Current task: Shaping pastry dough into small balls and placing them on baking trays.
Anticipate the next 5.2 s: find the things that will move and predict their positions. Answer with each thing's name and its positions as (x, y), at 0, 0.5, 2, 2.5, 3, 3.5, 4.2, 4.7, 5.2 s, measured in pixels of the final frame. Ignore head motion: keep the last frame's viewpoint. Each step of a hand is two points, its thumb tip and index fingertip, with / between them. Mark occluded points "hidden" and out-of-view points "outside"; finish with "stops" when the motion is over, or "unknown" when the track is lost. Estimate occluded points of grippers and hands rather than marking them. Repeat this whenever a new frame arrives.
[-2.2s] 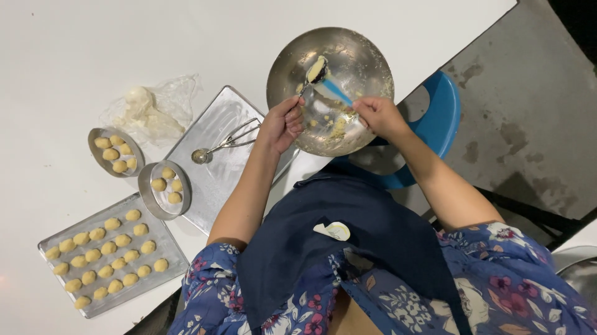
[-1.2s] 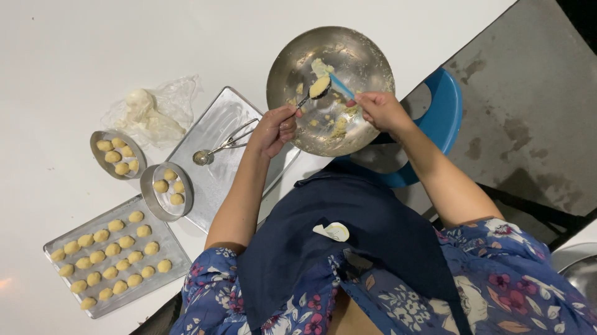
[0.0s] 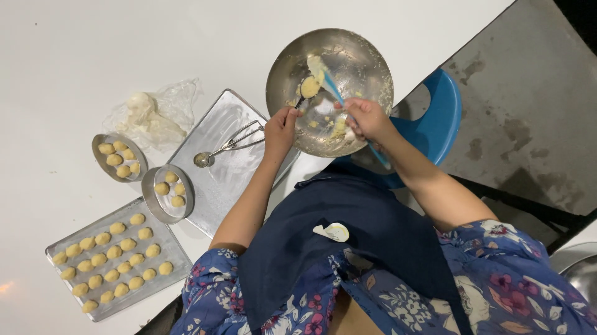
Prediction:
blue silicone spatula: (342, 102) (364, 110) stops
black measuring spoon: (302, 99) (301, 107) (303, 114) (278, 134) stops
yellow dough ball: (310, 87) (310, 102) (340, 96) (293, 89) (322, 99) (329, 102) (338, 108) (242, 164) (173, 205)
left hand: (294, 111)/(300, 116) (292, 113)/(292, 120) (296, 111)/(291, 108) (286, 59)/(294, 80) (320, 77)/(321, 58) (305, 73)/(326, 68) (325, 72)/(330, 61) (251, 120)/(269, 128) (174, 191)/(177, 185)
right hand: (349, 103)/(342, 105) (323, 115)/(317, 97) (346, 76)/(344, 88) (335, 57)/(326, 47) (332, 61)/(316, 71) (314, 89)/(303, 81) (348, 64)/(350, 88) (313, 101)/(299, 91) (321, 92)/(316, 88)

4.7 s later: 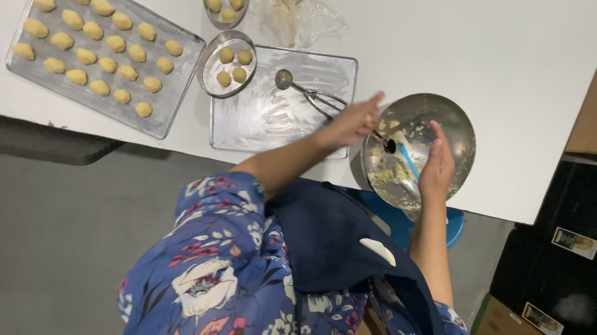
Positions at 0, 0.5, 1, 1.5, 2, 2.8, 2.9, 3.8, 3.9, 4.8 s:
large steel mixing bowl: (419, 151) (419, 151) (419, 151) (419, 151) (419, 151) (419, 151) (419, 151) (434, 136) stops
blue silicone spatula: (411, 165) (411, 165) (411, 165) (411, 165) (430, 155) (486, 151) (480, 149) (467, 121) (429, 139) (424, 149)
black measuring spoon: (384, 141) (384, 141) (384, 141) (384, 141) (384, 141) (441, 86) (448, 79) (435, 101) (439, 106) (448, 109)
yellow dough ball: (337, 113) (234, 61) (236, 50) (238, 39) stops
left hand: (376, 94)/(371, 112) (230, 48)/(235, 46) (228, 63)/(229, 51) (220, 44)/(220, 37) (417, 112)/(420, 113) (389, 108)/(396, 100) (399, 92)/(394, 89) (385, 95)/(395, 89) (387, 96)/(399, 91) (401, 93)/(406, 89)
right hand: (439, 143)/(432, 123) (446, 144)/(434, 133) (448, 146)/(437, 137) (473, 162)/(475, 153) (431, 167)/(434, 168) (487, 167)/(485, 161) (481, 169)/(480, 161) (468, 124)/(467, 114) (424, 138)/(422, 135) (417, 153)/(420, 159)

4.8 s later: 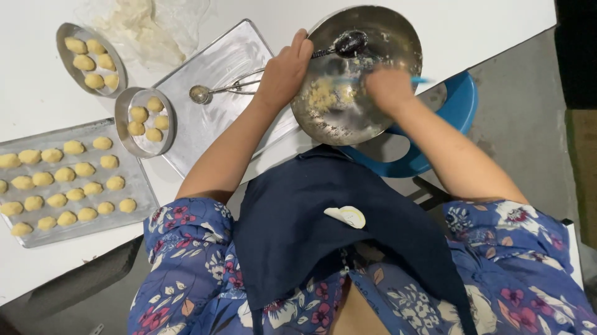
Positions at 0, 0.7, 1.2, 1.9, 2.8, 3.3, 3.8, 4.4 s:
large steel mixing bowl: (355, 75) (354, 73) (353, 75) (357, 75) (362, 77) (372, 88) (376, 87) (376, 79)
blue silicone spatula: (373, 80) (413, 46) (417, 55) (406, 97) (428, 82) (380, 149) (355, 152) (417, 102)
black measuring spoon: (338, 47) (349, 46) (355, 44) (366, 40) (367, 39) hidden hidden hidden
left hand: (302, 54)/(302, 49) (305, 51)/(310, 43) (310, 50)/(318, 37) (323, 45)/(330, 31) (325, 50)/(338, 23) (339, 45)/(339, 40) (337, 39)/(334, 37) (327, 41)/(329, 32)
right hand: (370, 88)/(378, 91) (423, 61)/(413, 37) (431, 71)/(419, 48) (415, 108)/(399, 93) (439, 97)/(432, 78) (386, 156)/(382, 150) (359, 159)/(354, 150) (419, 114)/(416, 99)

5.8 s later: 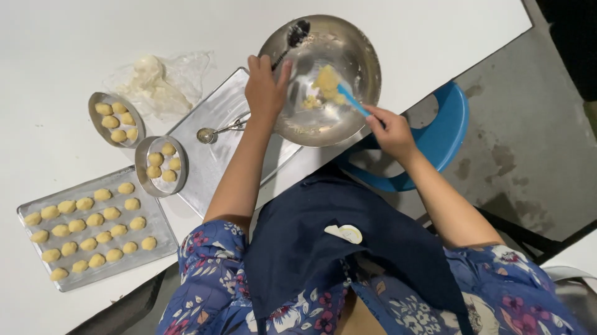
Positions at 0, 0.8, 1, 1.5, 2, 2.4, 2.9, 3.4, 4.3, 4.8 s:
blue silicone spatula: (362, 109) (359, 90) (358, 89) (358, 101) (338, 103) (357, 110) (355, 100) (352, 98) (356, 82) (343, 78)
black measuring spoon: (291, 43) (309, 86) (306, 84) (302, 88) (304, 89) (299, 83) (301, 82) (302, 84) (284, 85) (278, 104)
yellow dough ball: (326, 82) (316, 75) (311, 72) (306, 79) (306, 76) (306, 74) (307, 73) (308, 74) (291, 74) (282, 92)
left hand: (287, 63)/(272, 66) (309, 95)/(317, 101) (306, 93)/(314, 100) (299, 93)/(307, 100) (300, 92)/(308, 98) (295, 91)/(302, 96) (296, 92)/(304, 98) (296, 93)/(304, 100) (279, 99)/(287, 107) (272, 121)/(274, 119)
right hand: (369, 119)/(364, 106) (367, 97)/(358, 87) (360, 90)/(354, 87) (370, 108)/(356, 99) (348, 116)/(337, 97) (368, 124)/(357, 109) (370, 114)/(356, 99) (366, 113)/(350, 97) (369, 97)/(352, 91) (350, 76)/(346, 75)

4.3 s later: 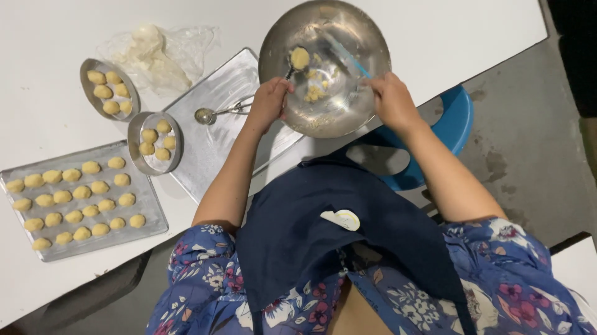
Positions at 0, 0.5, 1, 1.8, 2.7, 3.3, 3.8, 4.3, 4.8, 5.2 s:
blue silicone spatula: (366, 74) (350, 69) (329, 110) (356, 96) (339, 95) (364, 90) (318, 107) stops
black measuring spoon: (291, 70) (279, 90) (269, 86) (288, 95) (289, 84) (292, 83) (310, 83) (315, 99) (292, 107) (289, 96)
yellow dough ball: (299, 59) (287, 78) (282, 70) (306, 79) (306, 71) (306, 67) hidden hidden hidden (353, 75)
left hand: (284, 83)/(291, 93) (275, 106)/(276, 105) (271, 99)/(279, 104) (293, 101)/(298, 109) (292, 89)/(301, 97) (291, 92)/(301, 99) (303, 96)/(302, 86) (307, 102)/(308, 95) (304, 95)/(307, 89) (303, 89)/(306, 83)
right hand: (376, 91)/(359, 84) (358, 68)/(353, 66) (340, 111)/(335, 107) (372, 101)/(366, 90) (358, 99)/(343, 84) (369, 93)/(364, 85) (349, 48)/(320, 62) (345, 72)/(338, 76) (336, 62)/(323, 67) (353, 47)/(338, 62)

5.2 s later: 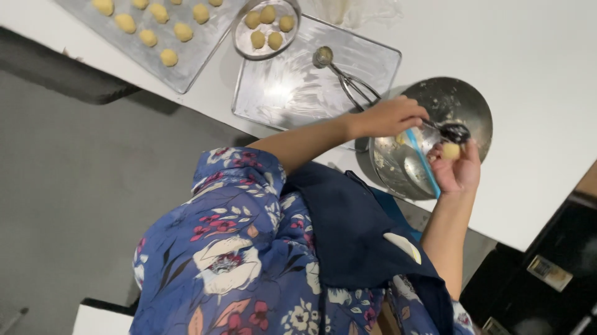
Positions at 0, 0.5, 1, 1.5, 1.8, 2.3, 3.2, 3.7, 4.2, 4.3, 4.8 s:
black measuring spoon: (444, 129) (460, 130) stops
yellow dough ball: (451, 150) (445, 146) (443, 144) (441, 141) (440, 139) hidden hidden (411, 118) (413, 111) (409, 111) (404, 106)
left hand: (419, 123)/(423, 121) (424, 128)/(424, 126) (447, 98)/(426, 124) (465, 158)/(474, 137) (435, 111)/(444, 128) (466, 173)/(469, 158) (449, 133)/(447, 120) (274, 31)/(274, 19) (306, 55)/(307, 56) (310, 56)/(308, 58) (309, 49)/(307, 56)
right hand: (474, 135)/(453, 132) (466, 135)/(451, 134) (477, 143)/(467, 132) (472, 139)/(454, 132) (469, 127)/(447, 117) (471, 139)/(454, 140) (435, 121)/(418, 117) (420, 107)/(410, 102) (422, 101)/(414, 93) (420, 102)/(412, 94) (414, 94)/(406, 88)

